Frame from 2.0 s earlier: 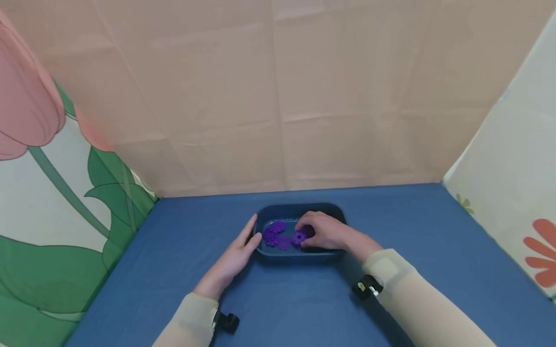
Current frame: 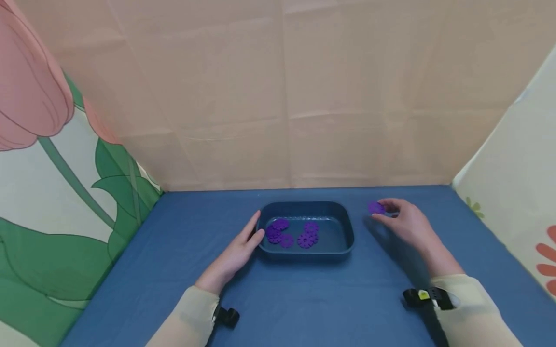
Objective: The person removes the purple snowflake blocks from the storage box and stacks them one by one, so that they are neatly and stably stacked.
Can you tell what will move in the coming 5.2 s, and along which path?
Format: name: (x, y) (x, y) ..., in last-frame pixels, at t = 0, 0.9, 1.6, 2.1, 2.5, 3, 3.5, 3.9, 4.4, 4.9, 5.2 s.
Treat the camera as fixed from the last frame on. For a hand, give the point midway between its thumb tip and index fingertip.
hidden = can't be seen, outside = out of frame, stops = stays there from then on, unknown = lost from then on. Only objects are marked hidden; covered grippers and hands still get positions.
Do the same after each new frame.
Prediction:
purple snowflake block: (376, 208) (378, 221) stops
right hand: (386, 209) (388, 222) (389, 222) (389, 219) (370, 203) (324, 214) (311, 231) (312, 239) (315, 241) (315, 238) (315, 236)

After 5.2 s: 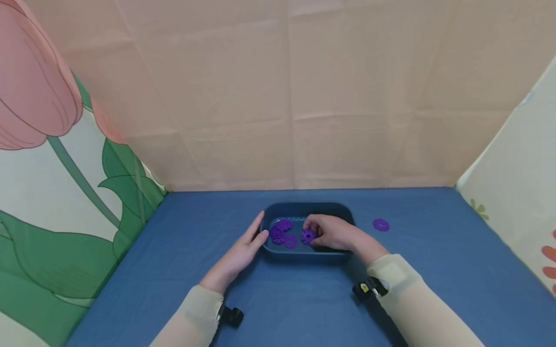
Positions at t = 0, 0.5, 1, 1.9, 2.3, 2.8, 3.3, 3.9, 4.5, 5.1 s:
purple snowflake block: (308, 236) (309, 237) (308, 226) (354, 199) (376, 197) (382, 209) (384, 220) stops
right hand: (318, 237) (317, 238) (316, 227) (362, 200) (385, 198) (391, 210) (393, 220) stops

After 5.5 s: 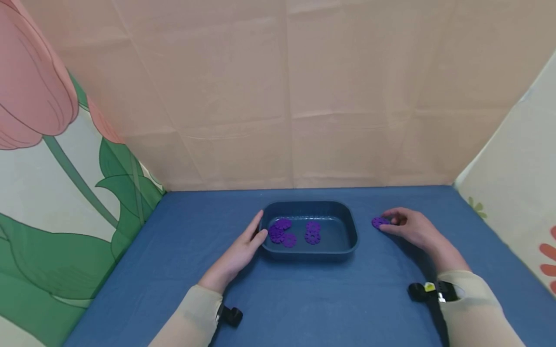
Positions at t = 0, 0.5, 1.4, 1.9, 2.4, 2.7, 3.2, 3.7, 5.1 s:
purple snowflake block: (313, 237) (313, 237) (313, 237) (313, 237) (310, 235) (307, 235) (305, 236) (306, 235) (344, 202)
right hand: (393, 220) (372, 203) (318, 221) (318, 229) (318, 233) (317, 234) (314, 235) (315, 237) (352, 204)

